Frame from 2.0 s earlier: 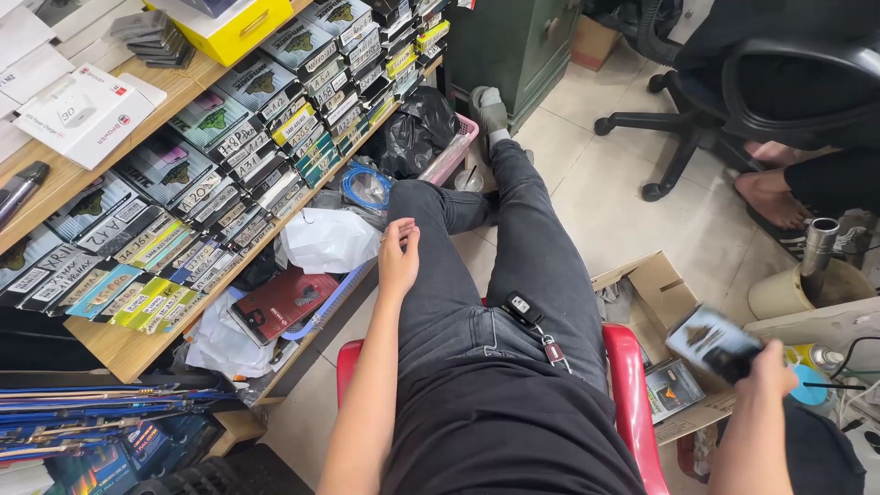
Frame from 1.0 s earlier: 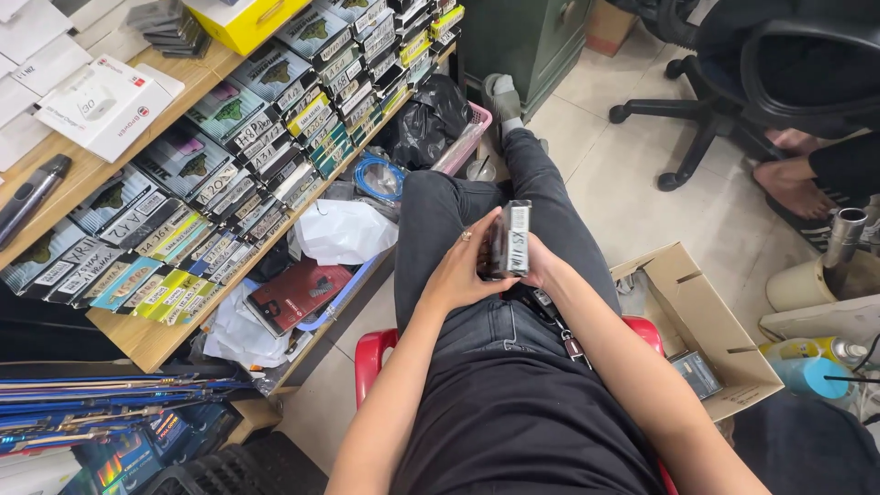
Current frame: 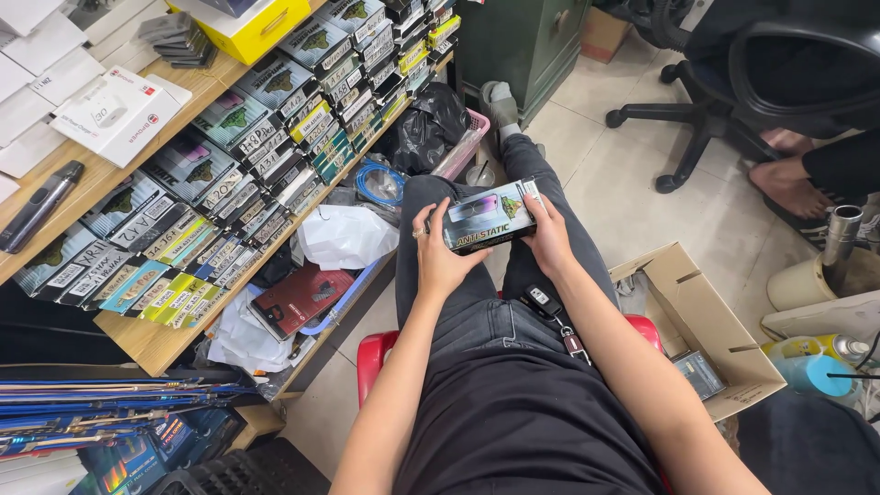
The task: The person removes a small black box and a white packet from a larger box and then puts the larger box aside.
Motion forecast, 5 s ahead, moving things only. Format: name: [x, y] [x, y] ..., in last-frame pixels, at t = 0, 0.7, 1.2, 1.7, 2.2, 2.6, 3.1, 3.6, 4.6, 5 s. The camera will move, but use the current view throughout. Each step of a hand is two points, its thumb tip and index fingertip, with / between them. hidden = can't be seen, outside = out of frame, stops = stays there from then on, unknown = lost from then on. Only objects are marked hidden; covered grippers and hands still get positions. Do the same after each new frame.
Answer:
black printed screen protector box: [491, 216] [480, 221] [466, 219] [427, 222] [478, 296] [474, 287] [495, 261] [687, 264] hidden hidden
white paper packets: hidden hidden hidden [542, 192] [496, 209] [477, 224] [450, 219] [452, 223] [459, 221] [467, 221]
left hand: [489, 253]/[448, 198] [477, 233]/[411, 190] [461, 230]/[399, 194] [366, 218]/[386, 210] [488, 226]/[502, 237] [495, 250]/[468, 224] [446, 220]/[478, 228] [446, 221]/[474, 230] [460, 226]/[481, 230] [468, 225]/[489, 232]
right hand: [525, 192]/[528, 186] [522, 202]/[505, 213] [509, 218]/[504, 204] [564, 194]/[563, 190] [520, 206]/[518, 198] [498, 212]/[500, 207] [514, 227]/[513, 220] [728, 256]/[736, 267] [644, 303]/[653, 309] [588, 192]/[578, 198]

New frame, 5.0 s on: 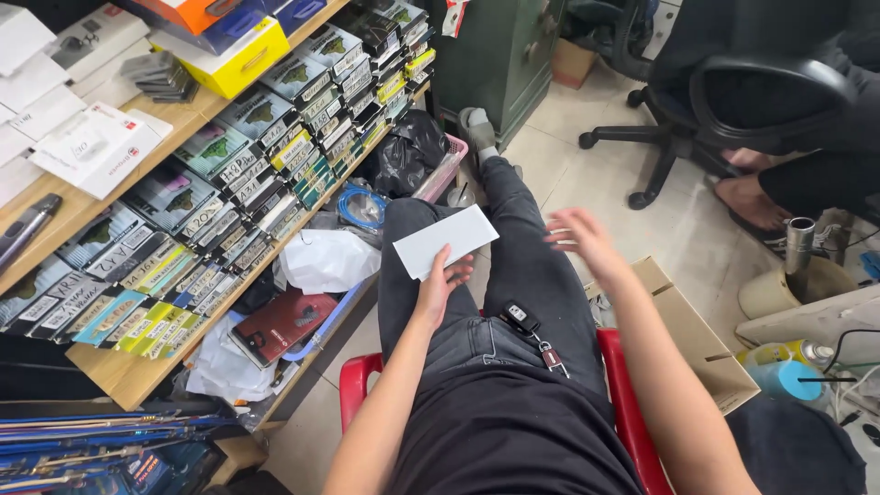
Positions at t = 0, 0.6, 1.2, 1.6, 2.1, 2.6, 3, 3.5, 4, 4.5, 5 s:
white paper packets: [445, 242] [483, 252] [479, 275] [483, 267] [486, 267] [490, 251] [487, 255] [493, 261] [497, 255] [500, 266] [496, 269]
left hand: [446, 246]/[467, 252] [505, 273]/[500, 272] [476, 251]/[503, 273] [489, 261]/[501, 263] [498, 255]/[500, 260] [501, 285]/[480, 231] [476, 257]/[475, 239] [483, 260]/[485, 246] [467, 250]/[464, 226] [498, 269]/[494, 256] [495, 269]/[493, 259]
right hand: [559, 212]/[551, 217] [517, 235]/[509, 229] [498, 256]/[498, 233] [506, 248]/[506, 226] [514, 235]/[510, 225] [507, 237]/[501, 230] [511, 239]/[508, 226] [512, 239]/[523, 223] [528, 228]/[540, 209] [546, 218]/[527, 230] [528, 234]/[521, 245]

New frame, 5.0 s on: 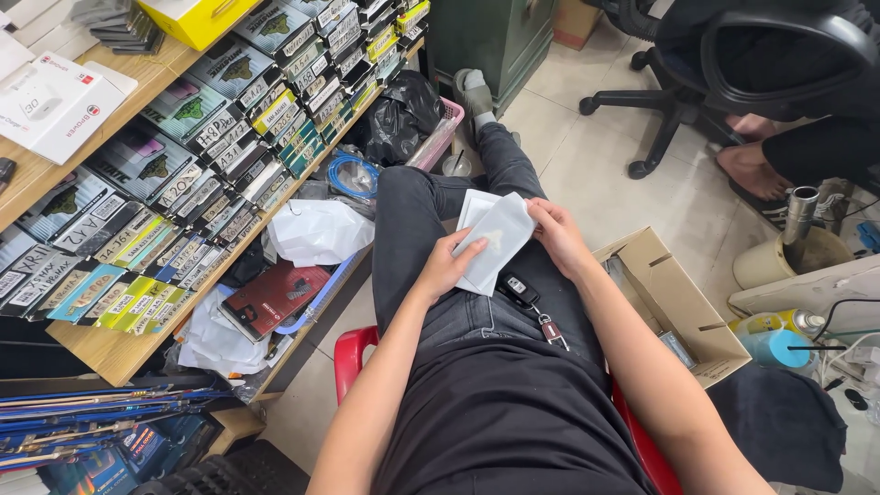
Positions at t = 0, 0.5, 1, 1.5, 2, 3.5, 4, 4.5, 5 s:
white paper packets: [492, 241] [495, 241] [492, 238] [479, 233] [476, 241] [467, 230] [474, 236] [463, 226] [462, 224]
black screen protector with gold logo: hidden [524, 204] [538, 193] [539, 193] [511, 213] [502, 201] [507, 212] [496, 198] [492, 194]
left hand: [492, 241]/[490, 231] [491, 242]/[492, 233] [486, 238]/[488, 230] [476, 230]/[483, 226] [487, 234]/[489, 245] [474, 226]/[480, 237] [485, 232]/[487, 244] [467, 221]/[474, 236] [466, 219]/[471, 237]
right hand: [526, 204]/[518, 216] [543, 190]/[538, 200] [555, 183]/[552, 193] [566, 178]/[563, 198] [537, 197]/[548, 167] [484, 239]/[466, 215] [528, 195]/[531, 165] [483, 236]/[462, 218] [492, 238]/[470, 237]

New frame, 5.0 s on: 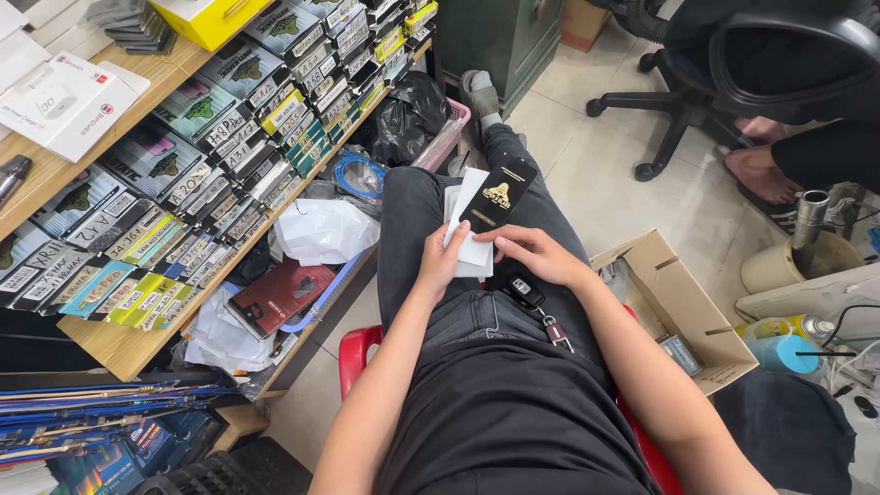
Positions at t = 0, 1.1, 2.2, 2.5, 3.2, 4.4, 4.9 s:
black screen protector with gold logo: [498, 195] [513, 206] [514, 205] [512, 212] [512, 209] [498, 196] [512, 210]
left hand: [472, 220]/[477, 237] [484, 229]/[490, 242] [486, 228]/[492, 236] [487, 231]/[492, 237] [486, 229]/[490, 241] [473, 219]/[479, 235] [486, 230]/[492, 232]
right hand: [497, 239]/[476, 237] [490, 242]/[471, 218] [487, 243]/[470, 218] [523, 200]/[523, 169] [505, 219]/[493, 198] [508, 219]/[495, 197] [510, 212]/[514, 173]

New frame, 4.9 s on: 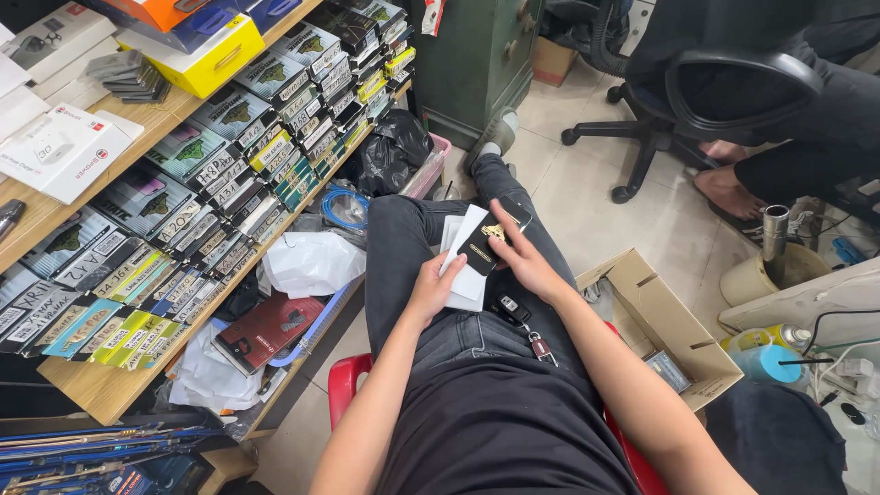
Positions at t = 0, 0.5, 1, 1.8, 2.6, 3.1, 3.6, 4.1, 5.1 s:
black screen protector with gold logo: [494, 235] [496, 233] [492, 237] [493, 233] [479, 222] [483, 228] [486, 230] [492, 233] [484, 229]
right hand: [491, 237]/[493, 201] [483, 247]/[469, 230] [489, 239]/[485, 207] [506, 227]/[506, 197] [496, 237]/[478, 230] [494, 236]/[491, 202] [496, 236]/[487, 209] [475, 260]/[464, 231] [478, 260]/[460, 240]

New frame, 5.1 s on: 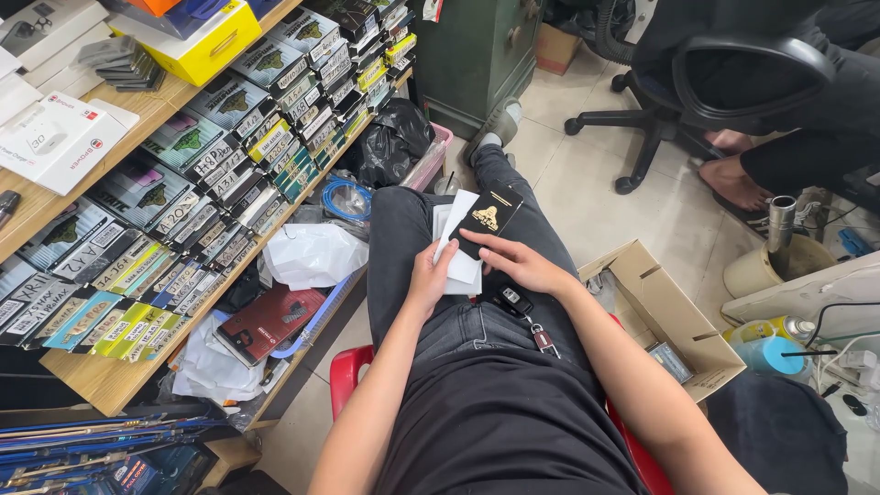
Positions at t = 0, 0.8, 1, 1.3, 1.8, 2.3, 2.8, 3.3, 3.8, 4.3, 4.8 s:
white paper packets: [457, 243] [460, 247] [465, 250] [466, 249] [468, 249] [468, 248] [471, 252] [462, 254] [477, 262] stops
black screen protector with gold logo: [487, 220] [489, 221] [496, 226] [499, 225] [496, 227] [496, 225] [501, 224] [503, 226] [525, 193] [510, 212] [500, 217]
left hand: [459, 241]/[468, 248] [465, 241]/[473, 254] [472, 246]/[479, 254] [467, 248]/[475, 251] [471, 246]/[478, 254] [473, 243]/[479, 256] [473, 247]/[477, 253] [459, 243]/[465, 244] [480, 256]/[478, 258] [478, 250]/[480, 253] [475, 249]/[479, 252]
right hand: [480, 252]/[462, 232] [511, 216]/[511, 188] [510, 220]/[517, 188] [482, 257]/[462, 241] [502, 223]/[501, 191] [510, 214]/[505, 190] [498, 225]/[503, 216] [498, 224]/[504, 215] [532, 204]/[539, 187] [518, 215]/[517, 200] [506, 223]/[502, 209]

